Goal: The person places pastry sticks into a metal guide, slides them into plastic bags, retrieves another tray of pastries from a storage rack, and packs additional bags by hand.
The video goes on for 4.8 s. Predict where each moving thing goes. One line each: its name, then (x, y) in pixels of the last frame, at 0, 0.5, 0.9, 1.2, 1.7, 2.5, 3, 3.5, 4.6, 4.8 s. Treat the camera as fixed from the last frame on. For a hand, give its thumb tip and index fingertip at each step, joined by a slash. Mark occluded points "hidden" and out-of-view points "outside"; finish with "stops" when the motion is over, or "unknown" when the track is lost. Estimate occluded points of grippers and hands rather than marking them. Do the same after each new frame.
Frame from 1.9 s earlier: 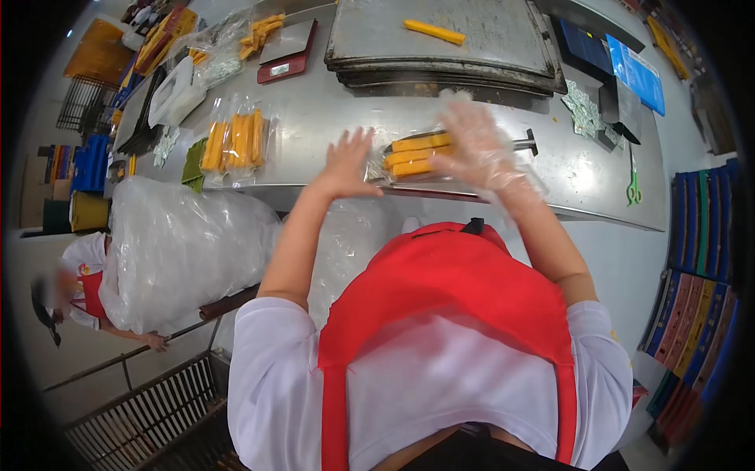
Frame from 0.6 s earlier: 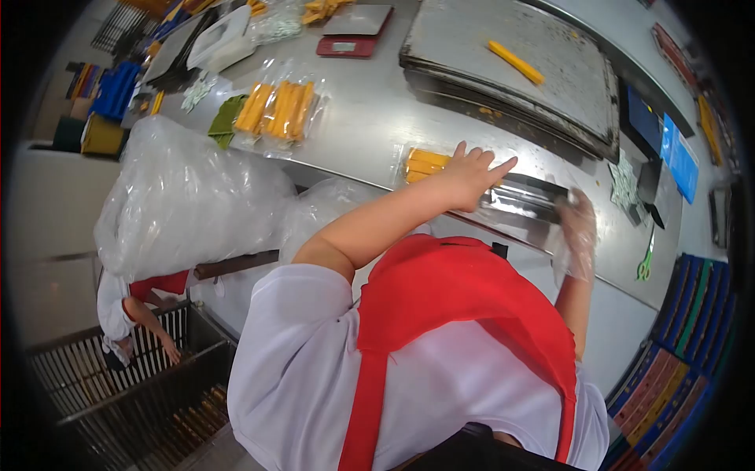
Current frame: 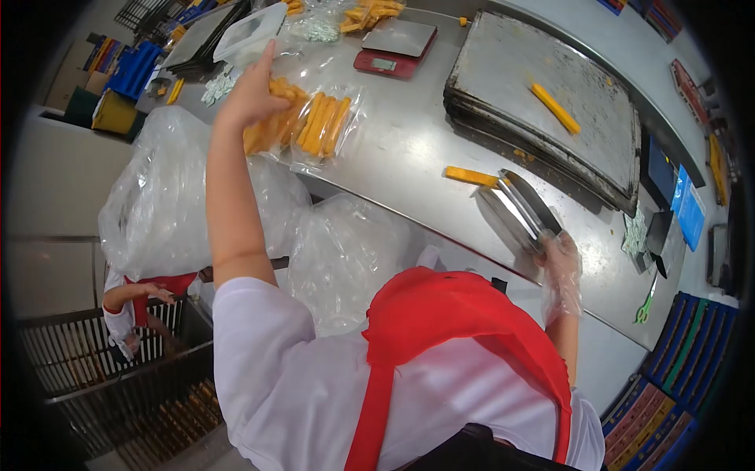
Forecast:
metal scoop guide: (527, 208) (496, 197) (507, 203) stops
clear bag of pastry sticks: (281, 100) (288, 72) (377, 154) (389, 192) (433, 236) (463, 256) (447, 262) (368, 66) (399, 40) (399, 40)
yellow pastry stick: (471, 177) (471, 177) (442, 142) (482, 98) (554, 182) (523, 271) (435, 279) hidden hidden hidden
left hand: (284, 103)/(274, 43) (278, 76)/(260, 29) (327, 130)/(351, 95) (362, 145)/(417, 117) (464, 206)/(501, 206) (518, 236)/(541, 258) (500, 242)/(533, 260) (374, 33)/outside (360, 11)/outside outside
right hand: (546, 236)/(550, 231) (503, 179)/(507, 161) (439, 149)/(438, 137) (493, 88)/(494, 67) (581, 188)/(585, 162) (573, 291)/(563, 261) (510, 291)/(509, 275) (600, 170)/(596, 170) (589, 155)/(592, 154) (603, 163)/(606, 166)

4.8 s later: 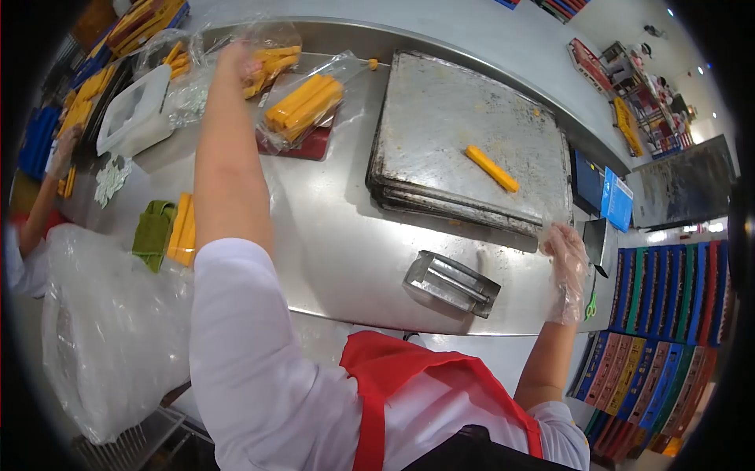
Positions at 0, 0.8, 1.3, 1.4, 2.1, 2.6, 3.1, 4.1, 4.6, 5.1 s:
clear bag of pastry sticks: (304, 106) (304, 106) (306, 99) (302, 96) (297, 97) (303, 93) (301, 93) (223, 245) (236, 247) (236, 247)
yellow pastry stick: (491, 168) (491, 168) (491, 168) (491, 168) (491, 168) (491, 168) (491, 168) (491, 168) (491, 165) (473, 247)
left hand: (248, 39)/(244, 42) (227, 49)/(216, 32) (302, 112)/(299, 58) (298, 107)/(293, 57) (284, 78)/(270, 28) (299, 105)/(280, 58) (303, 103)/(283, 52) (235, 252)/(189, 210) (266, 338)/(267, 326) (455, 315)/(434, 315)
right hand: (551, 231)/(550, 227) (560, 242)/(560, 237) (512, 199)/(520, 183) (516, 203)/(522, 187) (555, 217)/(556, 210) (510, 202)/(519, 183) (513, 201)/(523, 183) (291, 276)/(296, 246) (504, 187)/(510, 169) (493, 283)/(486, 265)

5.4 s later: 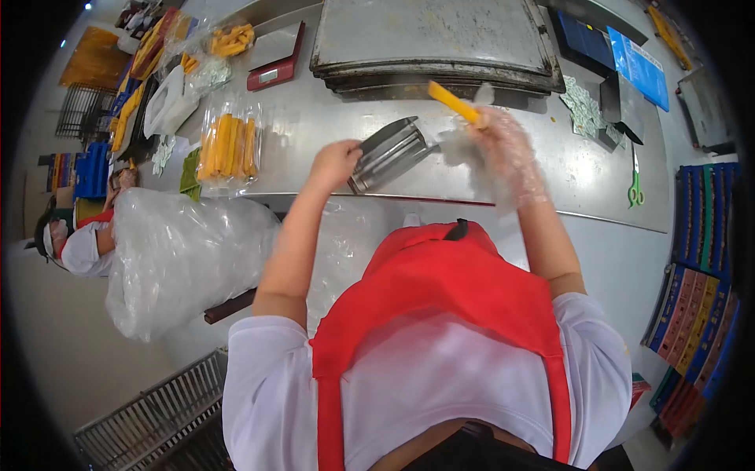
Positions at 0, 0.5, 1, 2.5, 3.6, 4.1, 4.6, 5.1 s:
metal scoop guide: (388, 154) (393, 141) (400, 132) stops
yellow pastry stick: (455, 104) (403, 153) hidden hidden hidden hidden hidden hidden
baking tray of pastry sticks: hidden hidden hidden (232, 438) (232, 438) (235, 438) (235, 428) (223, 412)
pair of yellow pastry sticks: hidden hidden hidden hidden hidden hidden (215, 415) (201, 385)
left hand: (360, 153)/(361, 146) (384, 144)/(370, 117) (331, 178)/(287, 151) unknown
right hand: (480, 119)/(476, 112) (439, 163)/(433, 155) (467, 139)/(456, 122) (213, 456)/(214, 453) (231, 420)/(232, 420) (236, 428)/(239, 430) (237, 415)/(240, 411) (225, 396)/(225, 393)

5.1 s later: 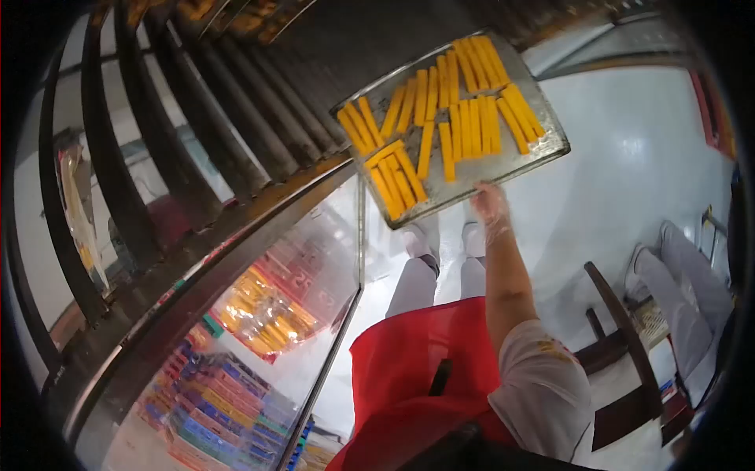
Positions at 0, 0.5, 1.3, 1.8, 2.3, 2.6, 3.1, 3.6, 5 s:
metal scoop guide: hidden hidden hidden (506, 389) (506, 389) (506, 389) (506, 389) (506, 389) (492, 397)
yellow pastry stick: hidden hidden hidden hidden hidden hidden (502, 396) (502, 396) (489, 404)
baking tray of pastry sticks: (448, 127) (458, 140) (461, 173) (552, 312) (537, 416) (520, 427) (507, 418) (519, 409) (519, 409)
metal-framed clear rack door: (254, 341) (233, 278) (231, 258) (329, 283) (348, 274) (380, 350) hidden hidden hidden
pair of yellow pastry sticks: (516, 121) (530, 145) (542, 208) (586, 370) (516, 441) (498, 454) (484, 438) (498, 432) (490, 404)
yellow pastry stick: hidden hidden hidden hidden hidden hidden (496, 428) (511, 421) (511, 421)
left hand: (236, 406)/(220, 406) (235, 397)/(224, 398) (296, 333)/(286, 329) (327, 313)/(319, 306) (338, 286)/(329, 279) (436, 329)/(435, 316) (497, 379)/(506, 373) (523, 398)/(526, 397) (501, 408)/(504, 407)
right hand: (479, 181)/(480, 176) (485, 204)/(485, 197) (487, 220)/(486, 212) (555, 343)/(562, 333) (500, 440)/(501, 441) (494, 442)/(499, 440) (492, 424)/(491, 422) (488, 426)/(485, 422) (485, 409)/(482, 405)

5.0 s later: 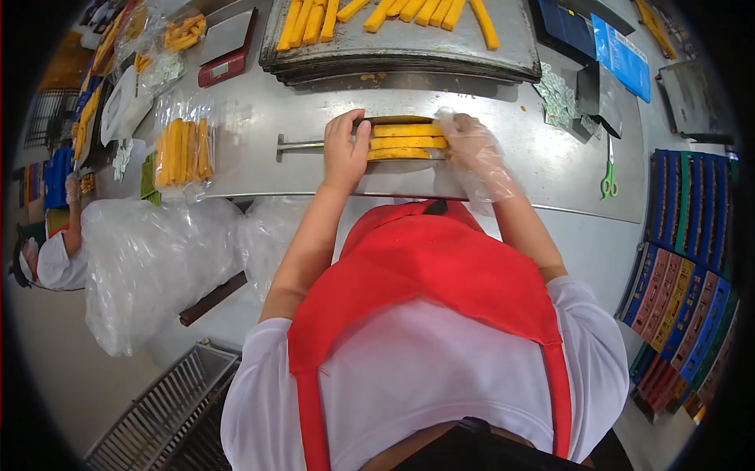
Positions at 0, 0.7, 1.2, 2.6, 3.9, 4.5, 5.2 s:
metal scoop guide: (399, 138) (359, 140) hidden (370, 133) (366, 137) (370, 130) (377, 129)
yellow pastry stick: (399, 154) (364, 150) hidden hidden hidden hidden hidden
pair of yellow pastry sticks: (407, 137) (361, 130) hidden hidden hidden hidden hidden
bunch of three yellow pastry sticks: hidden (462, 5) (475, 8) (369, 131) (358, 132) hidden hidden
yellow pastry stick: hidden hidden hidden hidden (401, 12) (372, 139) (381, 142)
yellow pastry stick: (428, 1) (428, 1) (428, 1) (468, 6) (485, 15) (485, 15) (492, 11)
left hand: (367, 125)/(363, 114) (324, 127)/(322, 117) unknown
right hand: (440, 125)/(450, 125) (450, 8)/(462, 9) (481, 22)/(496, 4) (481, 28)/(483, 31) outside (415, 132)/(394, 117) (512, 40)/(508, 32)

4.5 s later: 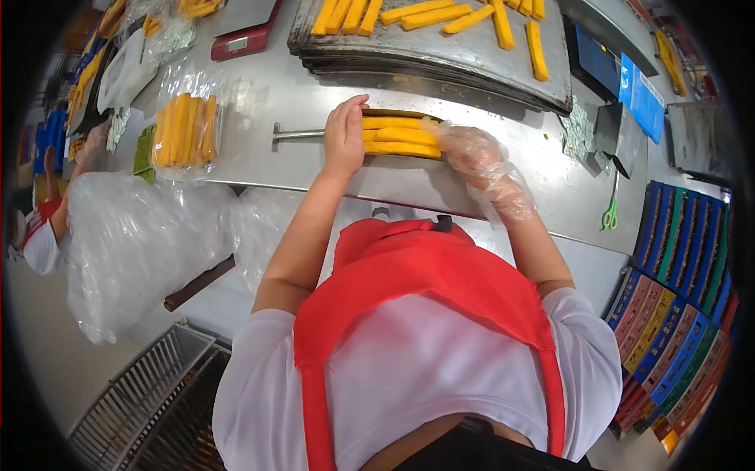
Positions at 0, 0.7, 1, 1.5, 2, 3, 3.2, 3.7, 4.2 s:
metal scoop guide: (395, 134) (406, 136) (404, 134) (409, 137) (403, 129) (389, 158) (365, 152) (388, 130) (399, 131)
yellow pastry stick: (403, 148) (410, 152) (410, 152) (412, 154) (407, 144) (392, 173) (370, 167) (374, 147) (403, 145)
yellow pastry stick: (537, 49) (544, 42) (442, 129) (408, 125) (404, 115) (391, 143) (366, 138) (393, 117) (400, 117)
yellow pastry stick: (503, 24) (503, 24) (503, 24) (503, 24) (529, 33) (412, 115) (419, 105) (418, 155) (449, 137)
left hand: (355, 108)/(367, 100) (364, 107)/(372, 98) (366, 106)/(374, 97) (374, 110)/(382, 100) (358, 101)/(366, 93) (350, 133)/(351, 122) (322, 131)/(326, 120) (344, 109)/(352, 99) (360, 102)/(360, 93)
right hand: (448, 149)/(431, 131) (557, 75)/(554, 65) (480, 150)/(474, 140) (451, 140)/(434, 120) (537, 59)/(533, 51) (439, 115)/(432, 111) (448, 119)/(443, 112) (454, 149)/(448, 137) (479, 120)/(476, 121)

